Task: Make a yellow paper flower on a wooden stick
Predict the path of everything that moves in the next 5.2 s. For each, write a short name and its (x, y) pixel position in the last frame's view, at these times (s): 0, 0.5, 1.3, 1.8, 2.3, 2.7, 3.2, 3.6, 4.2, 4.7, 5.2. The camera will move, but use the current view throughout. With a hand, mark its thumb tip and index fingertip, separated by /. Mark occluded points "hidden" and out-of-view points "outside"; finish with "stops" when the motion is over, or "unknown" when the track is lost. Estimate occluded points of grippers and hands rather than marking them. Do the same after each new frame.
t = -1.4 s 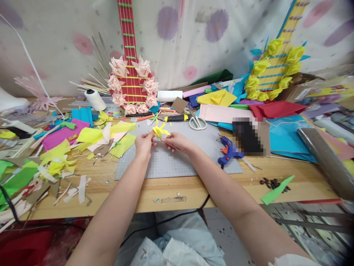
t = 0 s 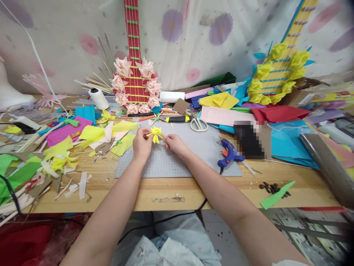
thin wooden stick: (160, 136) (151, 135) (163, 137) (164, 137) (166, 137) (164, 137) (163, 139) (165, 142) (162, 143) hidden hidden
left hand: (153, 135)/(149, 131) (153, 136)/(149, 130) (148, 132)/(149, 127) (157, 141)/(150, 128) (157, 141)/(148, 127) (157, 142)/(152, 130) (157, 142)/(154, 141) (160, 143)/(157, 144) stops
right hand: (162, 135)/(164, 143) (159, 138)/(164, 143) (165, 137)/(169, 141) (164, 137)/(161, 141) (170, 138)/(169, 141) (165, 140)/(170, 143) (163, 140)/(168, 143) (166, 144)/(170, 141) (162, 144)/(159, 142) (164, 141)/(161, 142) (161, 143)/(161, 142)

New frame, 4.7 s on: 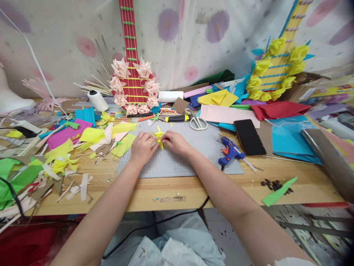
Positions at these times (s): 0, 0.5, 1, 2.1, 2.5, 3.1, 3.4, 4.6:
left hand: (159, 144)/(157, 141) (158, 142)/(156, 143) (159, 142)/(154, 138) (158, 141)/(157, 138) (158, 140)/(155, 141) (156, 140)/(156, 141) (157, 141)/(156, 140) (156, 136)/(155, 135)
right hand: (163, 141)/(161, 142) (160, 143)/(161, 142) (161, 140)/(162, 141) (160, 140)/(160, 140) (163, 140)/(163, 140) (162, 139)/(162, 141) (162, 140)/(162, 140) (160, 134)/(161, 135)

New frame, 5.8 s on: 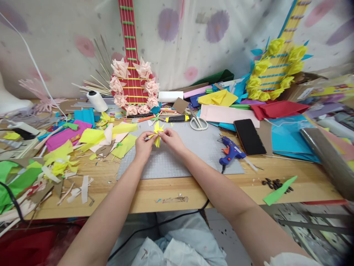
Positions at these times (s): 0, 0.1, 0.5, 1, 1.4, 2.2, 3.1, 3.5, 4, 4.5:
thin wooden stick: (151, 135) (151, 136) (151, 136) (150, 136) (155, 134) (159, 135) hidden hidden (157, 135) (157, 136)
left hand: (158, 135)/(155, 135) (158, 136)/(156, 135) (157, 136)/(155, 134) (155, 136)/(153, 135) (150, 133)/(148, 133) (151, 135)/(145, 129) (160, 143)/(160, 137) (158, 142)/(160, 137) (157, 142)/(158, 140) (157, 143)/(158, 140)

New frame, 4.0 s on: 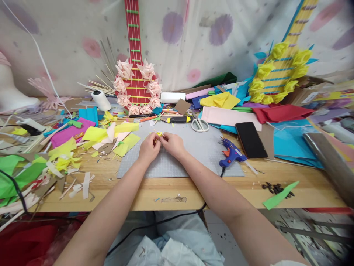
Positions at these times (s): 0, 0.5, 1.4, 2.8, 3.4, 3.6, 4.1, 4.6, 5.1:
left hand: (158, 142)/(159, 140) (158, 142)/(159, 140) (158, 142)/(157, 137) (156, 146)/(156, 133) (157, 146)/(159, 136) (156, 146)/(159, 136) (156, 143)/(160, 139) stops

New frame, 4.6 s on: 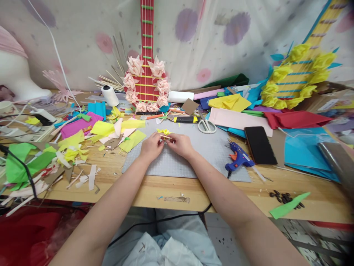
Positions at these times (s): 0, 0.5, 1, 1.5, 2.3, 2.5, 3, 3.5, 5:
yellow paper flower: (164, 132) (164, 133) (164, 132) (164, 132) (165, 132) (165, 132) (163, 133) (163, 136) (165, 141)

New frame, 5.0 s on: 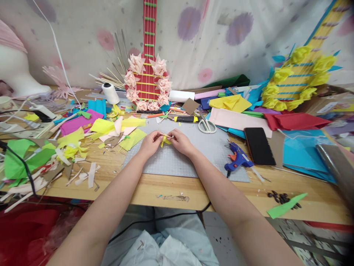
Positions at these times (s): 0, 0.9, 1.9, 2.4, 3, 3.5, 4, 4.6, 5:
yellow paper flower: (165, 140) (164, 137) (163, 126) (161, 131) (160, 133) (163, 127) (160, 128) (158, 132) (160, 132)
thin wooden stick: (165, 135) (162, 134) hidden hidden (165, 133) (169, 132) (161, 135) (173, 128) (180, 124)
left hand: (163, 137)/(164, 136) (166, 138)/(161, 129) (162, 133)/(161, 132) (159, 130)/(158, 130) (159, 140)/(159, 135) (158, 129)/(157, 131) (160, 132)/(157, 132) (159, 136)/(162, 133) (161, 137)/(163, 135)
right hand: (168, 138)/(167, 139) (165, 136)/(171, 142) (164, 135)/(164, 137) (162, 136)/(162, 136) (165, 137)/(164, 131) (170, 133)/(169, 133) (166, 136)/(166, 137) (167, 132)/(165, 128) (169, 132)/(170, 126)

